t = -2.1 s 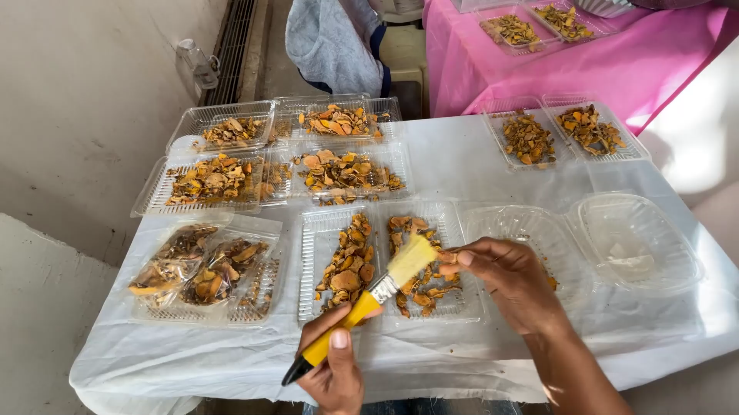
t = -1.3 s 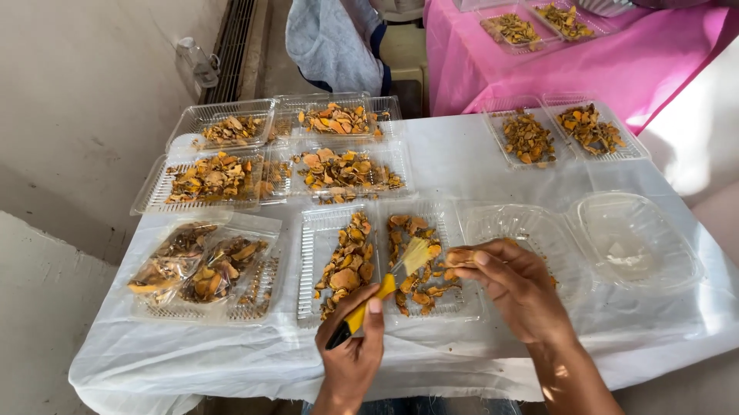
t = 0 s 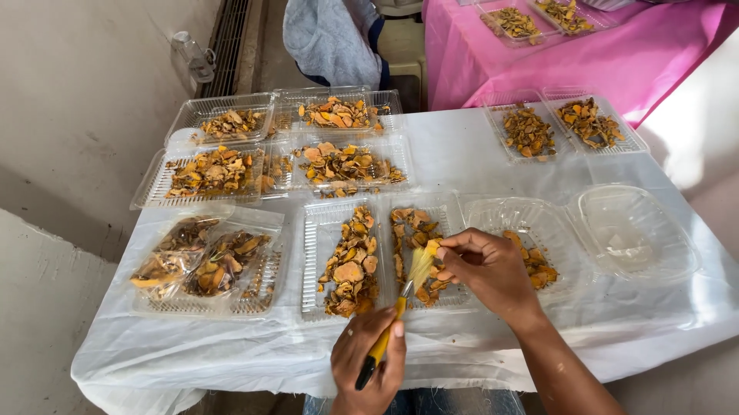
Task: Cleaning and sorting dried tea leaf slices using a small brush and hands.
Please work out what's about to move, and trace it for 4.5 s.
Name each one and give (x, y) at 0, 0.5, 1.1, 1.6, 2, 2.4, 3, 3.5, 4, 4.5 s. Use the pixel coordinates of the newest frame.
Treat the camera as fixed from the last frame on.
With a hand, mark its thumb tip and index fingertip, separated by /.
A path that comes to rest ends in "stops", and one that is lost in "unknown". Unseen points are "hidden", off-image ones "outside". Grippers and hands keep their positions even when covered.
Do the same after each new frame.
yellow-handled brush: (398, 307) (410, 302) (379, 304) (373, 310) (373, 311) (391, 307) (371, 309) (390, 313) (399, 303) (372, 302)
left hand: (401, 327)/(395, 316) (411, 322)/(410, 314) (380, 325)/(373, 307) (371, 330)/(364, 314) (371, 332)/(364, 314) (395, 327)/(388, 314) (369, 329)/(361, 312) (389, 331)/(387, 322) (395, 322)/(391, 308) (370, 320)/(364, 305)
right hand: (439, 254)/(437, 249) (449, 254)/(449, 251) (446, 275)/(426, 263) (447, 272)/(438, 254) (441, 276)/(443, 277) (437, 267)/(431, 257) (418, 283)/(417, 284) (438, 260)/(432, 249) (443, 260)/(438, 245) (522, 251)/(514, 235)

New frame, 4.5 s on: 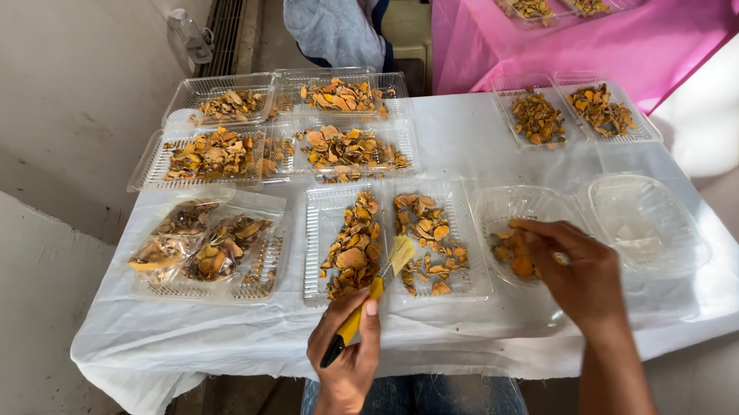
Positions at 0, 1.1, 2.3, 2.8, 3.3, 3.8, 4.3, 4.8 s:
yellow-handled brush: (374, 290) (383, 300) (370, 302) (406, 294) (385, 294) (385, 296) (402, 296) (383, 296)
dried orange slice: hidden hidden (431, 234) (440, 237) (502, 230) hidden hidden hidden
left hand: (373, 308)/(366, 293) (376, 318)/(371, 304) (365, 326)/(357, 312) (406, 316)/(402, 304) (387, 311)/(380, 300) (387, 308)/(373, 301) (403, 309)/(397, 308) (387, 306)/(375, 299)
right hand: (528, 239)/(520, 223) (446, 247)/(442, 235) (441, 242)/(440, 237) (444, 246)/(443, 239) (510, 241)/(514, 231) (447, 261)/(462, 271) (451, 247)/(444, 247) (532, 256)/(536, 250)

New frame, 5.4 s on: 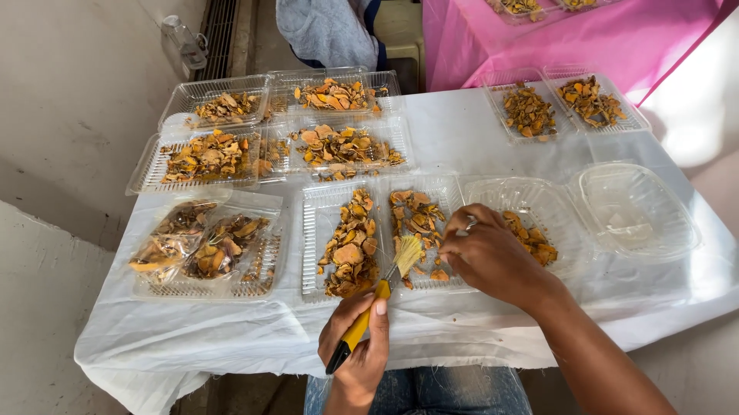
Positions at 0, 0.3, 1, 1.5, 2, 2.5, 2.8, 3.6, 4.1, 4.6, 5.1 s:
yellow-handled brush: (381, 292) (390, 284) (379, 288) (374, 288) (396, 291) (387, 293) (395, 291) (358, 289) (373, 289) (391, 285) (360, 282)
left hand: (383, 305)/(370, 296) (391, 298)/(389, 292) (381, 304)/(370, 292) (374, 303)/(365, 293) (400, 307)/(391, 301) (389, 311)/(379, 301) (397, 308)/(387, 298) (357, 307)/(348, 293) (375, 306)/(366, 295) (394, 303)/(386, 291) (368, 299)/(352, 286)
right hand: (444, 258)/(447, 265) (452, 240)/(440, 228) (494, 241)/(489, 237) (434, 273)/(445, 275) (436, 243)/(436, 233) (431, 244)/(431, 234) (433, 245)/(433, 235) (429, 216)/(425, 213) (432, 235)/(436, 230) (436, 246)/(428, 225) (503, 243)/(509, 210)

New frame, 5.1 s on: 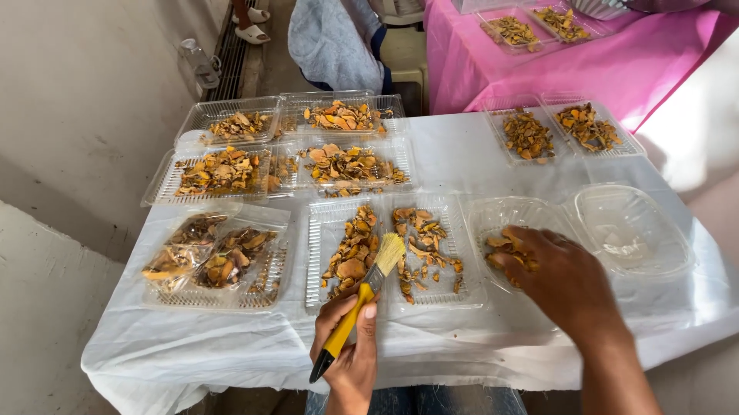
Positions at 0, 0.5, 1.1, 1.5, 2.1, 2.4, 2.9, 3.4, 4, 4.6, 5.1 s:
yellow-handled brush: (364, 295) (359, 301) (381, 295) (364, 293) (356, 303) (391, 310) (378, 307) (364, 313) (394, 308) (375, 301) (365, 309)
dried orange slice: hidden hidden (434, 245) (518, 260) hidden hidden hidden hidden hidden hidden hidden
dried orange slice: hidden hidden hidden hidden hidden (424, 264) (507, 247) hidden hidden hidden hidden
left hand: (371, 312)/(356, 299) (363, 316)/(350, 307) (383, 314)/(375, 303) (369, 304)/(359, 294) (359, 316)/(349, 306) (399, 328)/(393, 321) (383, 323)/(377, 312) (369, 328)/(359, 319) (401, 321)/(394, 313) (382, 316)/(372, 305) (369, 322)/(359, 314)
right hand: (502, 261)/(508, 229) (425, 254)/(432, 268) (442, 261)/(434, 244) (523, 272)/(521, 258) (424, 270)/(425, 276) (423, 274)/(419, 262) (516, 252)/(514, 245) (437, 262)/(425, 260) (430, 262)/(424, 257) (503, 253)/(515, 262) (423, 256)/(423, 262)

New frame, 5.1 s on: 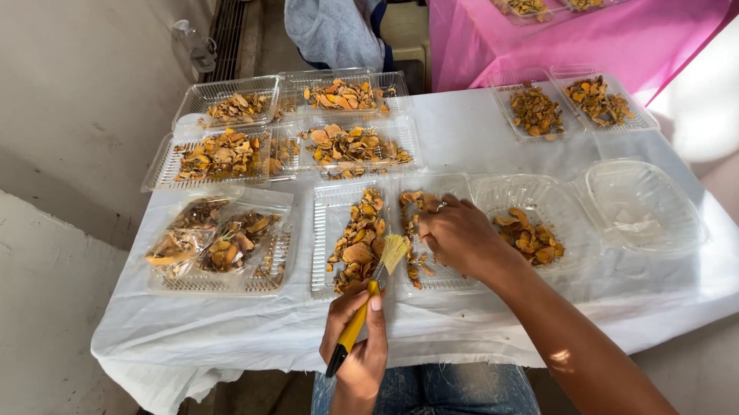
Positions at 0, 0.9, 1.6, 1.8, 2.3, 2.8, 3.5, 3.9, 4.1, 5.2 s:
yellow-handled brush: (373, 290) (385, 286) (371, 288) (374, 290) (405, 287) (407, 286) (383, 290) (375, 290) (399, 284) (371, 287)
dried orange slice: hidden hidden hidden hidden hidden hidden hidden (418, 214) (434, 226) hidden
left hand: (377, 304)/(367, 296) (390, 299)/(384, 281) (376, 301)/(371, 287) (380, 303)/(374, 288) (412, 301)/(408, 288) (415, 296)/(411, 284) (387, 307)/(380, 288) (381, 307)/(371, 289) (404, 302)/(398, 283) (374, 300)/(366, 283)
right hand: (430, 238)/(430, 244) (517, 231)/(520, 221) (446, 206)/(443, 215) (437, 205)/(435, 215) (453, 241)/(448, 237) (464, 250)/(460, 245) (424, 210)/(422, 205) (426, 213)/(424, 221) (440, 233)/(433, 236) (465, 233)/(445, 239)

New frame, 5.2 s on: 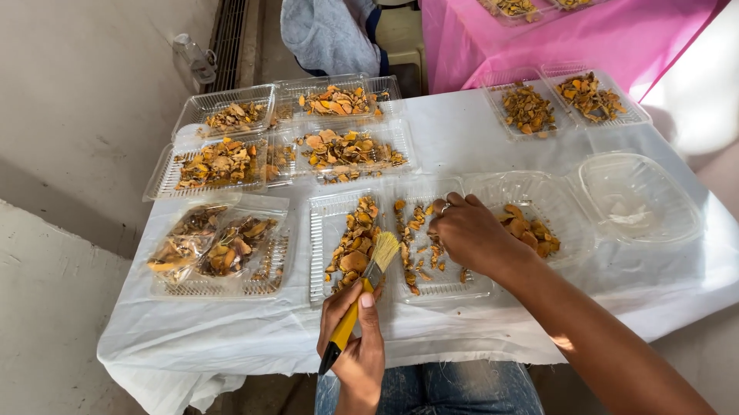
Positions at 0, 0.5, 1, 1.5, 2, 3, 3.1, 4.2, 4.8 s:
yellow-handled brush: (364, 288) (400, 289) (396, 286) (367, 288) (372, 300) (355, 294) (355, 293) (382, 288) (376, 290)
dried orange slice: hidden (430, 239) (470, 216) hidden hidden hidden hidden hidden hidden
left hand: (367, 300)/(359, 284) (407, 305)/(401, 292) (401, 299)/(397, 286) (371, 302)/(362, 286) (373, 316)/(364, 298) (358, 305)/(351, 288) (356, 305)/(348, 289) (386, 298)/(378, 284) (380, 301)/(371, 286)
right hand: (459, 232)/(440, 240) (431, 248)/(427, 246) (476, 227)/(472, 216) (409, 276)/(410, 255) (438, 246)/(435, 245) (421, 255)/(410, 233) (415, 263)/(400, 234) (526, 242)/(524, 236) (436, 249)/(444, 253)

